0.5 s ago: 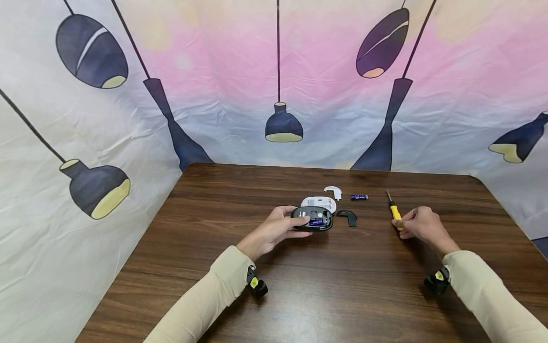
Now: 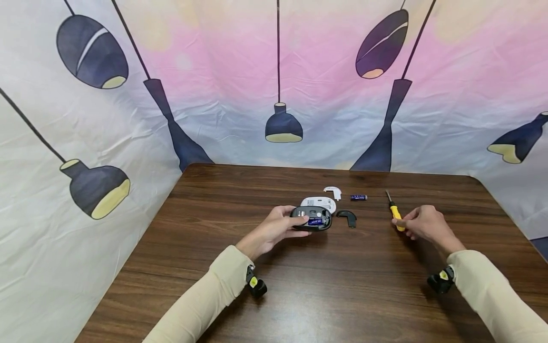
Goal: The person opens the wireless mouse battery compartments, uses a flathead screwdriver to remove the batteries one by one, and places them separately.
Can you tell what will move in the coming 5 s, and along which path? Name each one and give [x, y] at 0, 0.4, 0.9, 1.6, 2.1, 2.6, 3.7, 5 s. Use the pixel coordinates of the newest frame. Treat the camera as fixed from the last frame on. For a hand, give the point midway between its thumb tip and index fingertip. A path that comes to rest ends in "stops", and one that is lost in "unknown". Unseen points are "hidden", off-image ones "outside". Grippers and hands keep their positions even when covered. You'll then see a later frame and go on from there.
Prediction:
blue AA battery: [316, 222] [318, 222] [318, 221] [320, 221] [320, 223] [320, 224] [320, 222] [358, 215]
right hand: [393, 226] [387, 224] [351, 222] [328, 219] [322, 222] [320, 223] [322, 221] [360, 213]

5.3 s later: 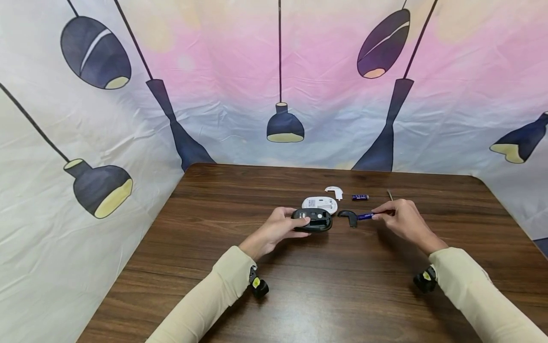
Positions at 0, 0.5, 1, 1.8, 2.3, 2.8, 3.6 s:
black wireless mouse: [313, 220] [312, 220] [312, 221] [310, 221] [315, 228] stops

